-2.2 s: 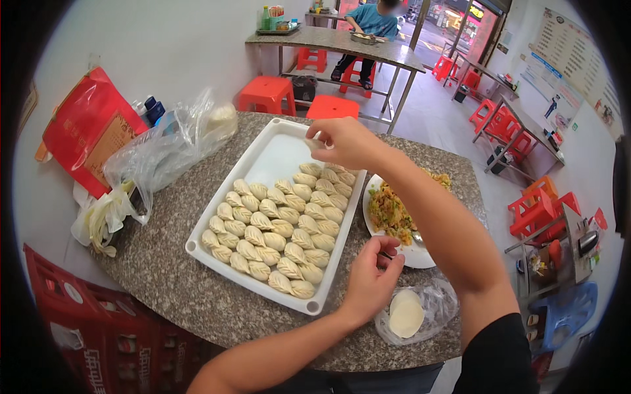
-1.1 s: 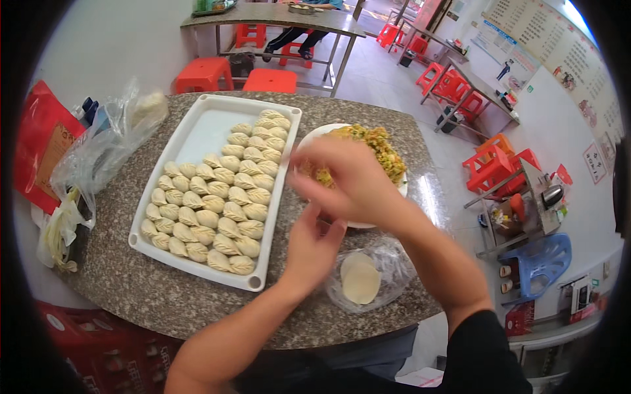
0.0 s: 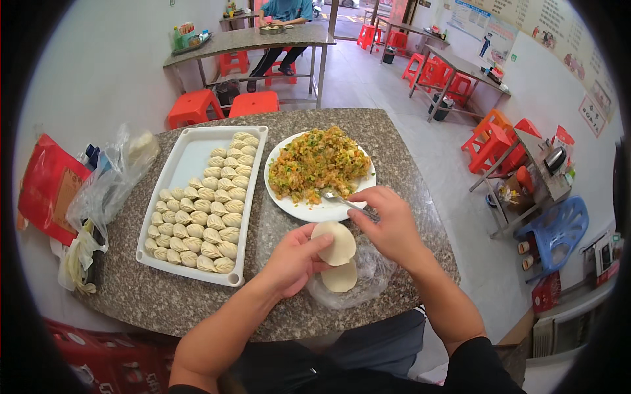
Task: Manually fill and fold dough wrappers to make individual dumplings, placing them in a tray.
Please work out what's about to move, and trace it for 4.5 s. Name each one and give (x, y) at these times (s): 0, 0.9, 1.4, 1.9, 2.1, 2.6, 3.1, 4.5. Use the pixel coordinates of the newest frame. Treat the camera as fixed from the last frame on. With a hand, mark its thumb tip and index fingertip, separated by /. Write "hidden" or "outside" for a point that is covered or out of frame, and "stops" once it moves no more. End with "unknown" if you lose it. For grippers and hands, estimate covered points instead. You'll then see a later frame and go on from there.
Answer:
dumpling dough wrapper: (333, 242) (331, 246) (323, 238) (316, 232) (318, 233) (315, 232) (326, 244) (317, 224)
metal spoon: (347, 202) (356, 199) (346, 209) (341, 210) (370, 185) (337, 230) (346, 198) (347, 197)
left hand: (331, 234)/(342, 227) (335, 243)/(340, 237) (318, 240)/(330, 231) (318, 229)/(324, 222) (319, 229)/(325, 222) (317, 232)/(323, 220) (324, 250)/(331, 232) (317, 239)/(314, 219)
right hand: (355, 215)/(354, 199) (375, 214)/(366, 204) (370, 223)/(362, 213) (369, 233)/(357, 221) (387, 207)/(379, 198) (362, 249)/(351, 237) (368, 217)/(358, 204) (329, 224)/(322, 223)

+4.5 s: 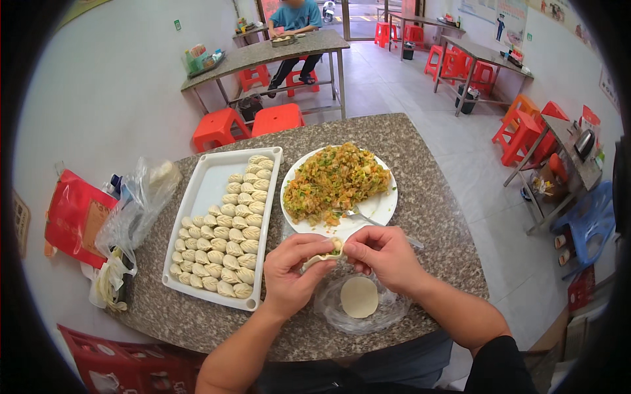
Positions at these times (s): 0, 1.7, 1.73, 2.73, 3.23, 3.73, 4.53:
dumpling dough wrapper: (328, 253) (338, 252) (339, 252) (343, 255) stops
right hand: (345, 249)/(340, 247) (352, 254)/(353, 247) (352, 254)/(352, 248) (355, 251)/(351, 251) (355, 253)/(356, 248) (349, 257)/(350, 250) (352, 252)/(355, 247)

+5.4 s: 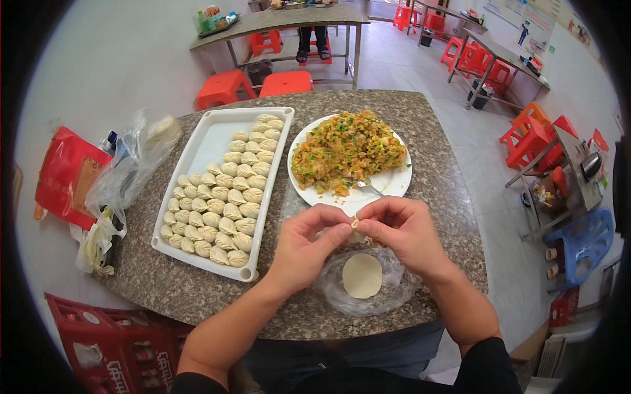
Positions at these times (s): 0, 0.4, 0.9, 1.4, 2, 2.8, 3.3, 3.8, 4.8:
dumpling dough wrapper: (356, 229) (346, 219) (328, 191) (254, 116) (234, 156) (228, 155) (233, 156) stops
left hand: (345, 229)/(346, 221) (333, 221)/(334, 213) (336, 231)/(316, 211) (353, 225)/(345, 209) (358, 226)/(349, 200) (362, 229)/(349, 199) (358, 229)/(351, 211) stops
right hand: (359, 225)/(358, 223) (366, 226)/(359, 208) (319, 180)/(314, 158) (240, 113)/(252, 109) (223, 157)/(229, 148) (233, 153)/(224, 143) (249, 147)/(236, 145) stops

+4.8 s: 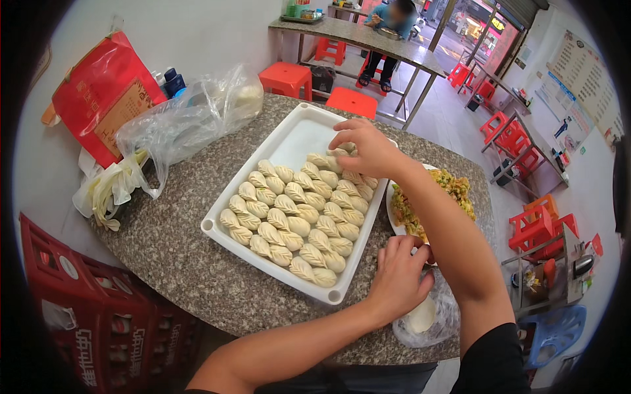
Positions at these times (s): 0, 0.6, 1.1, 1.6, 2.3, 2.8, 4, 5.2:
dumpling dough wrapper: (421, 314) (421, 314) (421, 314) (421, 314) (421, 314) (421, 314) (420, 310) (423, 282)
metal spoon: hidden hidden hidden hidden hidden (446, 251) (446, 251) (436, 241)
left hand: (427, 274)/(428, 254) (427, 275)/(428, 250) (426, 273)/(427, 254) (426, 273)/(426, 259) (428, 275)/(429, 255) (427, 264)/(428, 253) (404, 302)/(419, 287) (423, 276)/(426, 272)
right hand: (341, 161)/(334, 151) (331, 162)/(313, 151) (344, 167)/(344, 164) (349, 142)/(345, 133) (344, 151)/(345, 141) (445, 284)/(448, 270) (422, 299)/(429, 294) (447, 264)/(451, 250)

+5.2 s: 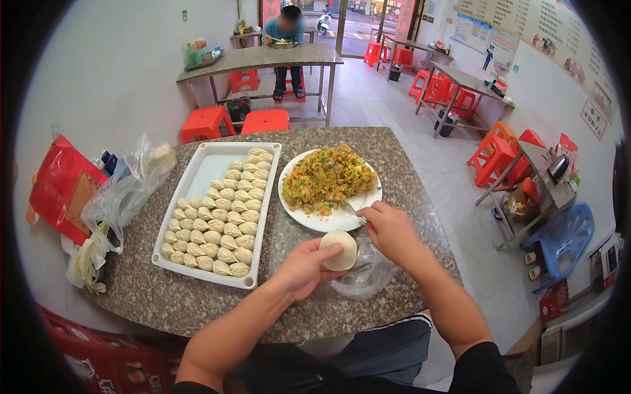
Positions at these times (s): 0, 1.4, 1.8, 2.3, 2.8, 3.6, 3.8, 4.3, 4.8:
dumpling dough wrapper: (338, 251) (234, 299) (222, 357) (253, 366) (284, 372) (320, 253) (327, 246) (330, 241) (323, 240)
metal spoon: (353, 211) hidden hidden (370, 217) (370, 217) (349, 210) (351, 195) (348, 236) (344, 225)
small clear plastic bag: (366, 275) (345, 349) hidden hidden hidden hidden hidden hidden hidden
left hand: (339, 246)/(347, 242) (225, 291)/(241, 264) (216, 354)/(220, 343) (254, 338)/(254, 337) (271, 361)/(272, 356) (315, 253)/(322, 244) (320, 247)/(328, 238) (324, 241)/(333, 232) (324, 239)/(329, 230)
right hand: (365, 227)/(363, 213) (365, 341)/(359, 343) (332, 288)/(334, 281) (294, 295)/(295, 291) (290, 338)/(285, 332) (372, 225)/(361, 213) (374, 213)/(364, 201) (370, 254)/(361, 241) (371, 241)/(361, 230)

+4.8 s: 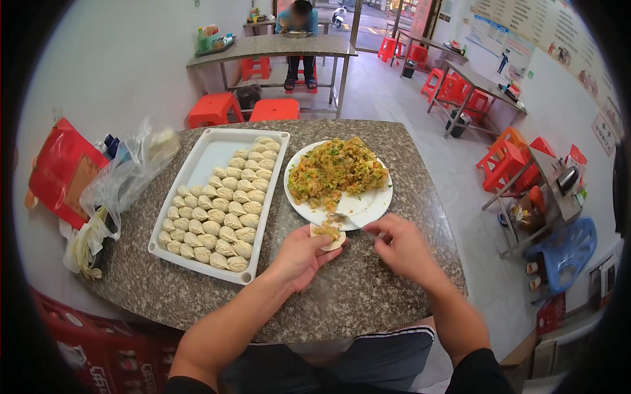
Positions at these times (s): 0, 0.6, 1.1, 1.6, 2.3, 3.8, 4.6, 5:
dumpling dough wrapper: (328, 236) (324, 236) (326, 236) (323, 238) (326, 227) (338, 228) (343, 237) (341, 233)
metal spoon: (352, 223) (355, 222) (363, 223) (345, 233) (371, 196) stops
left hand: (330, 236)/(335, 226) (326, 235)/(331, 225) (327, 236)/(332, 227) (326, 238)/(332, 228) (335, 244)/(339, 222) (334, 242)/(334, 222) (337, 251)/(340, 233) (334, 244)/(336, 226)
right hand: (379, 241)/(369, 229) (380, 253)/(370, 238) (387, 247)/(377, 233) (379, 249)/(367, 236) (339, 241)/(339, 230) (353, 225)/(348, 225) (349, 234)/(347, 234) (353, 230)/(353, 226)

